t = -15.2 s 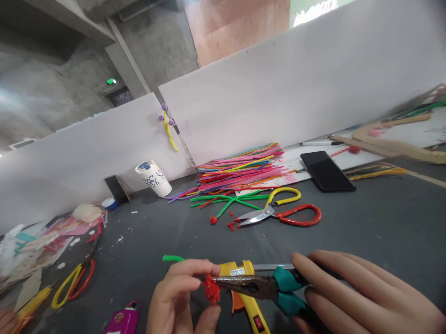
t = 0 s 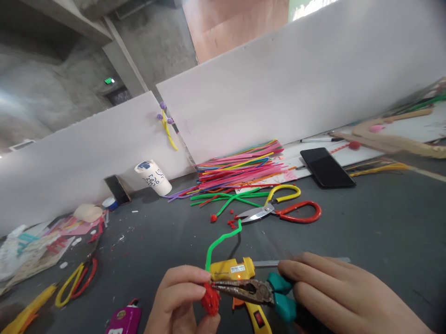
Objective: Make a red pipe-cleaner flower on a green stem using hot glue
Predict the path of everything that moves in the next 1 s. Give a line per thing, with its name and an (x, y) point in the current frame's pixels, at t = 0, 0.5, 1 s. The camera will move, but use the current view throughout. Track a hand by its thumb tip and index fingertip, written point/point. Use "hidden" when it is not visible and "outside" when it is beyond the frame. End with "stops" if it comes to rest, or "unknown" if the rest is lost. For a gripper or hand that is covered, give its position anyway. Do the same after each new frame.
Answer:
teal-handled needle-nose pliers: (265, 292) (265, 290) (263, 280)
right hand: (310, 305)/(288, 305) (302, 288)/(293, 301) (301, 285)/(293, 299)

